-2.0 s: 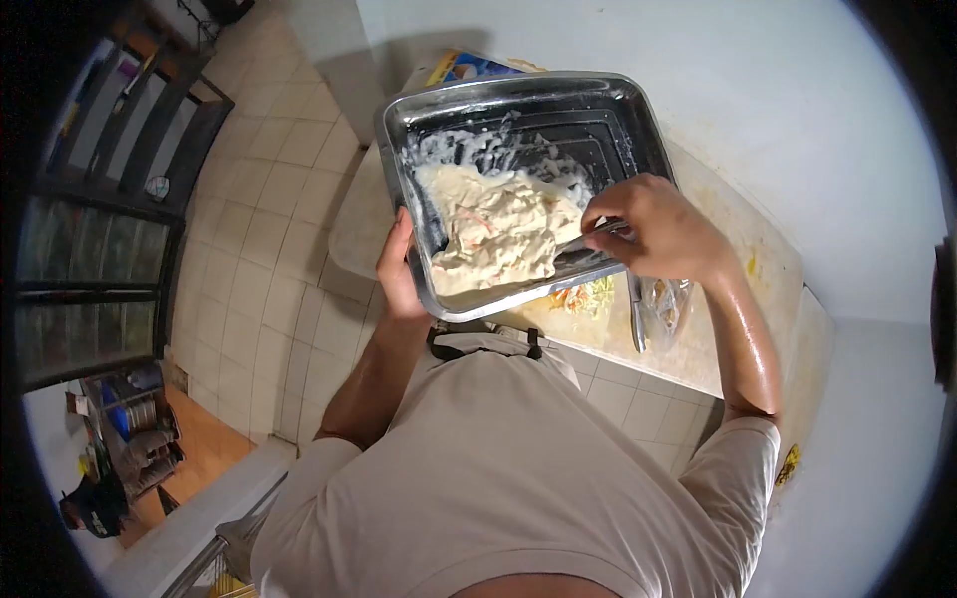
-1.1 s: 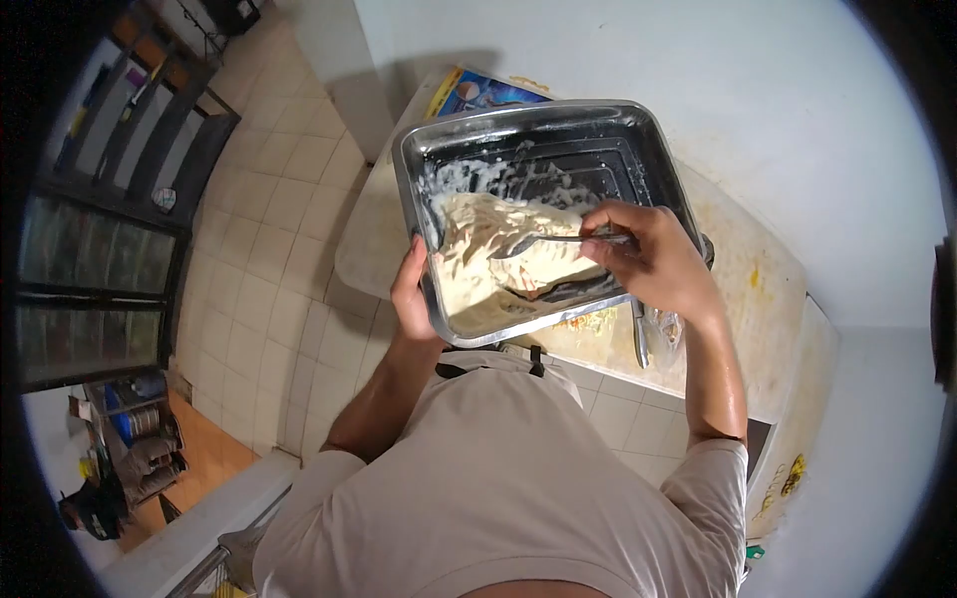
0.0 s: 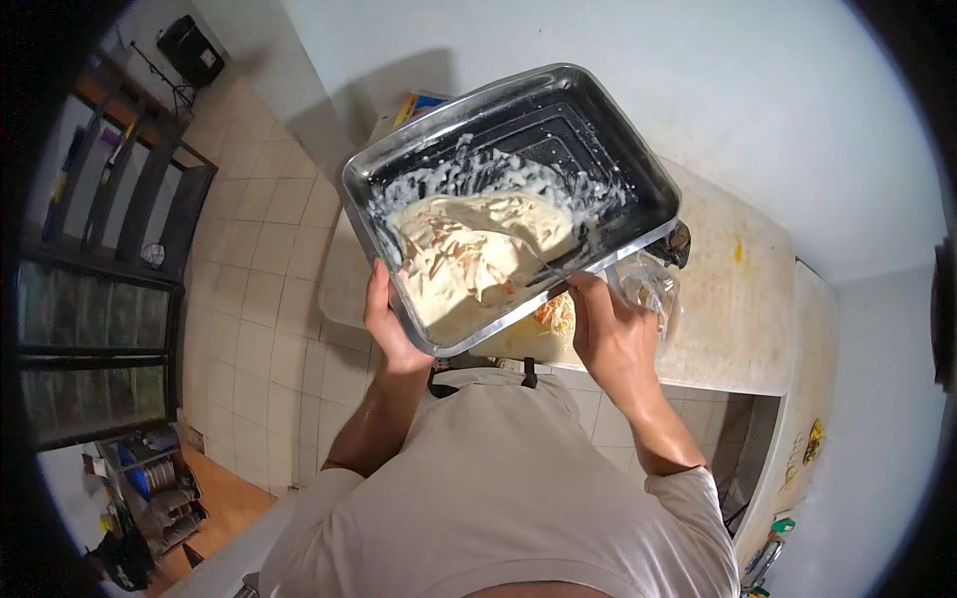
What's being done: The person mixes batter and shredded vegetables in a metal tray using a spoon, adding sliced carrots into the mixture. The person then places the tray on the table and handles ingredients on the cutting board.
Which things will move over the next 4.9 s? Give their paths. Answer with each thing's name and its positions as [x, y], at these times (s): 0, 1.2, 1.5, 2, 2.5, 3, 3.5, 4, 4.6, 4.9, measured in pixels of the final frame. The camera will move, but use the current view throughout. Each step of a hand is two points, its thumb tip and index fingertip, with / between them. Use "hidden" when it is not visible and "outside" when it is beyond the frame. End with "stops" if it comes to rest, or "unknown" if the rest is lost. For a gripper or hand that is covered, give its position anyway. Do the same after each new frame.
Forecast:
rectangular metal tray: [508, 200] [490, 208] [489, 209] [490, 205] [494, 206] [494, 202] [493, 204] [486, 208] [492, 203] [491, 202]
metal spoon: [544, 265] [495, 220] [503, 277] [570, 222] [508, 295] [530, 226] [506, 284] [519, 239] [528, 281] [504, 264]
right hand: [579, 305]/[578, 283] [540, 228]/[529, 219] [560, 293]/[545, 274] [610, 238]/[604, 228] [570, 310]/[547, 295] [588, 256]/[572, 240] [567, 299]/[546, 288] [574, 251]/[556, 234] [591, 289]/[575, 281] [564, 273]/[542, 261]

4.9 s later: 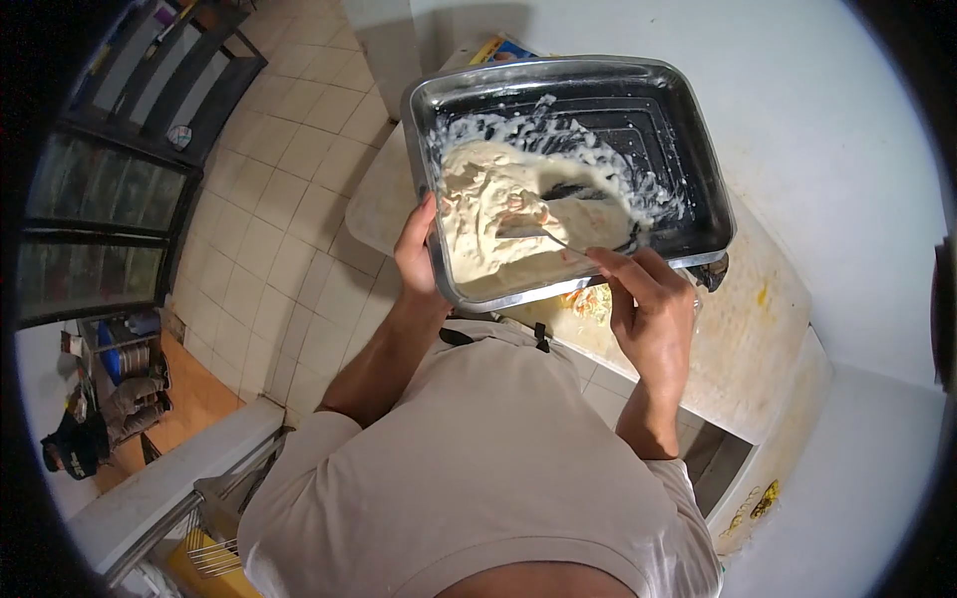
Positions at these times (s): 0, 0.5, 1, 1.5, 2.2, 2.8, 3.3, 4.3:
rectangular metal tray: [564, 173] [564, 173] [557, 174] [558, 177] [547, 184] [553, 180] [555, 180] [541, 189]
metal spoon: [561, 242] [563, 249] [580, 175] [542, 248] [511, 182] [563, 162] [552, 212] [495, 194]
left hand: [427, 196]/[477, 169] [427, 196]/[477, 168] [420, 195]/[470, 169] [424, 199]/[475, 172] [415, 196]/[461, 176] stops
right hand: [616, 271]/[601, 253] [623, 281]/[606, 262] [627, 212]/[612, 189] [618, 272]/[590, 254] [571, 179]/[545, 173] [624, 189]/[599, 165] [618, 228]/[586, 207] [550, 181]/[524, 180]

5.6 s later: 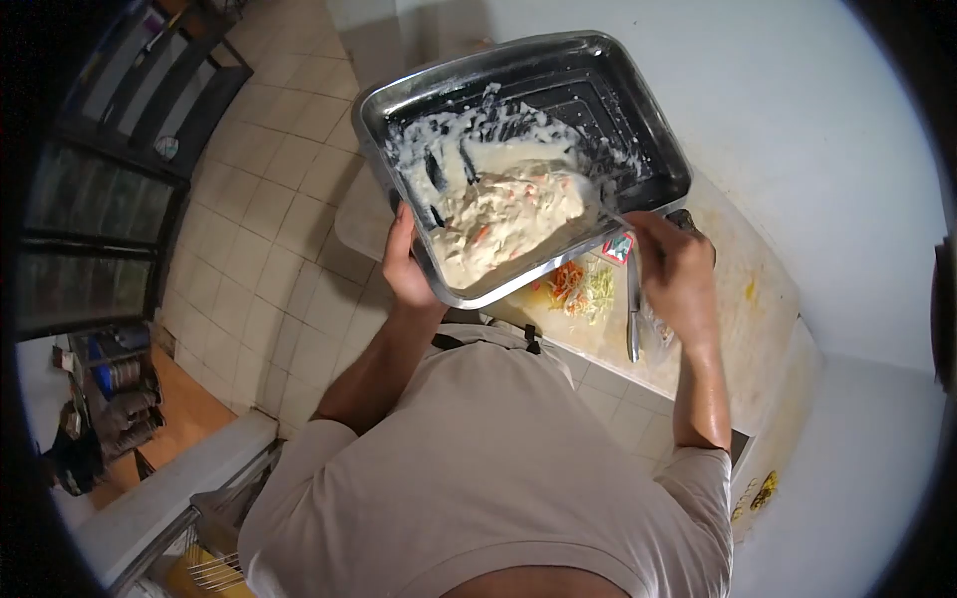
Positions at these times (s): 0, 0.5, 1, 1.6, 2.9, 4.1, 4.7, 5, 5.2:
metal spoon: [609, 212] [510, 263] [560, 243] [534, 215] [578, 192] [510, 248] [511, 243] [514, 235] [526, 234]
right hand: [643, 233]/[633, 217] [566, 324]/[537, 283] [610, 272]/[592, 249] [589, 236]/[572, 221] [644, 227]/[625, 205] [554, 294]/[538, 270] [565, 290]/[554, 260] [580, 295]/[551, 249] [598, 291]/[570, 247]

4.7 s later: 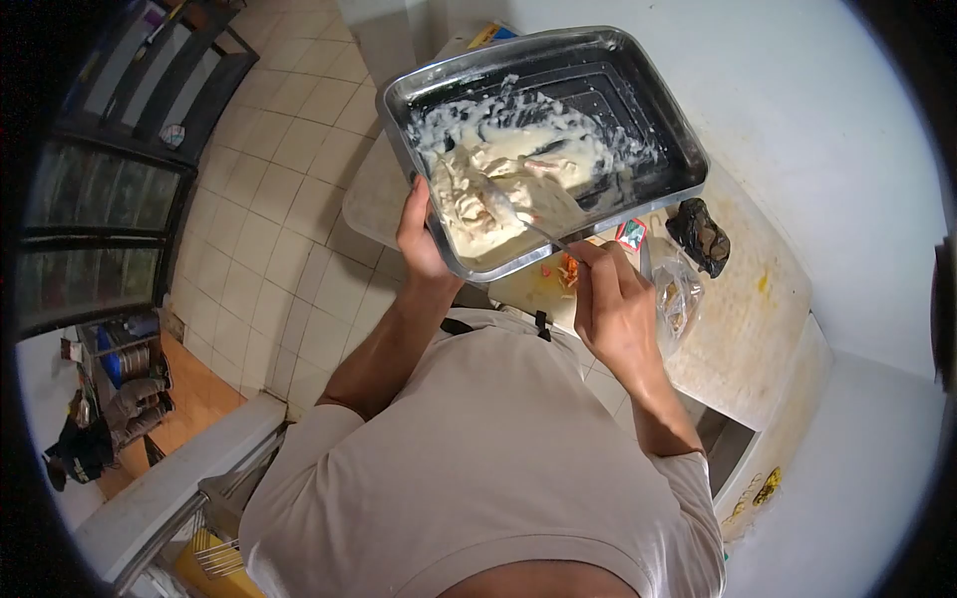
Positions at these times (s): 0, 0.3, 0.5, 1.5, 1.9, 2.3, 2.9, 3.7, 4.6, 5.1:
metal spoon: [534, 227] [536, 220] [548, 220] [590, 184] [573, 178] [550, 215] [559, 220] [545, 179] [586, 219] [538, 241]
right hand: [585, 274]/[575, 245] [598, 280]/[573, 234] [615, 276]/[591, 233] [640, 218]/[629, 200] [619, 217]/[606, 194] [604, 252]/[591, 227] [613, 251]/[599, 229] [599, 192]/[581, 174] [626, 235]/[615, 219] [582, 276]/[567, 246]

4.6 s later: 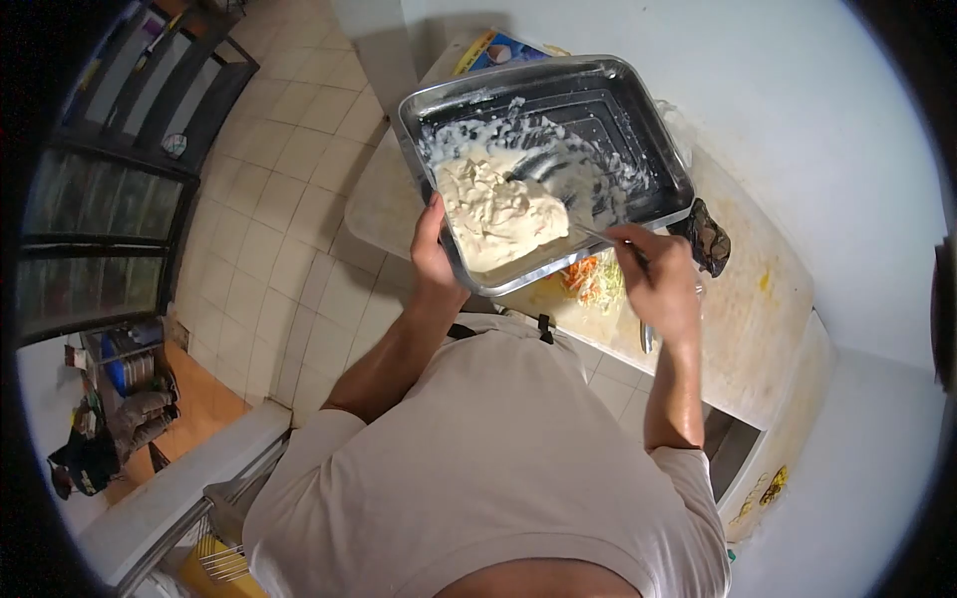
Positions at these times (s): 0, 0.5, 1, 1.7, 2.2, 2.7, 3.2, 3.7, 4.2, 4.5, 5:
metal spoon: [589, 232] [544, 254] [544, 257] [512, 155] [534, 225] [551, 145] [539, 225] [608, 180] [551, 236] [559, 222] [554, 170]
right hand: [626, 246]/[616, 232] [586, 285]/[572, 259] [603, 287]/[588, 264] [553, 152]/[536, 146] [598, 225]/[579, 219] [604, 158]/[586, 147] [602, 229]/[583, 219] [652, 202]/[639, 189] [600, 261]/[582, 243] [613, 253]/[597, 233] [609, 192]/[589, 179]

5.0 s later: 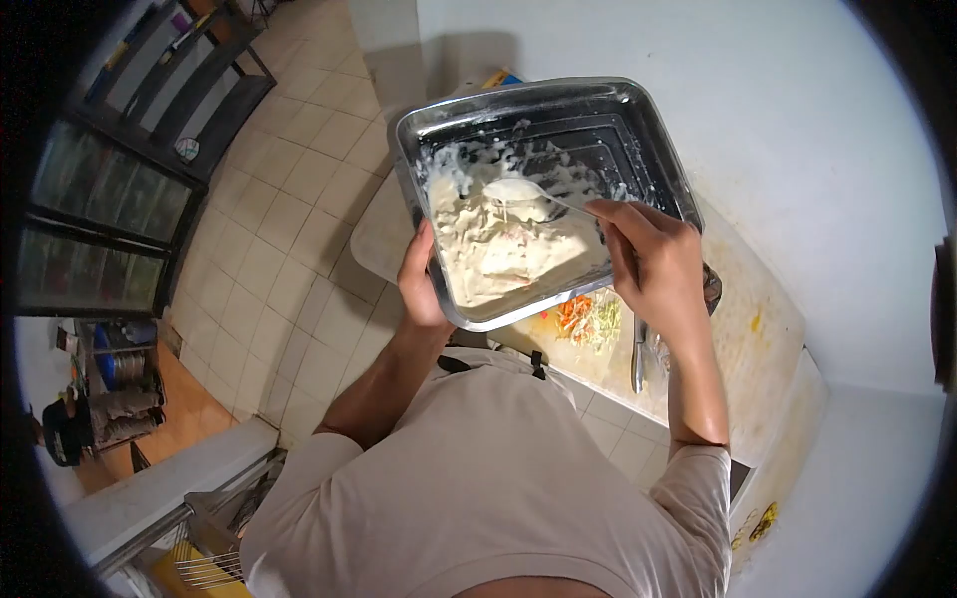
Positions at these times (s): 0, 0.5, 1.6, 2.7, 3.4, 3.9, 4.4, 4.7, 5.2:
metal spoon: [558, 202] [586, 217] [639, 212] [593, 259] [592, 264] [531, 284] [574, 247] [538, 176] [545, 250]
right hand: [615, 228]/[595, 213] [645, 239]/[629, 221] [680, 237]/[674, 225] [645, 298]/[635, 276] [630, 274]/[620, 266] [583, 326]/[568, 301] [628, 268]/[615, 249] [595, 184]/[583, 177] [613, 265]/[592, 252]

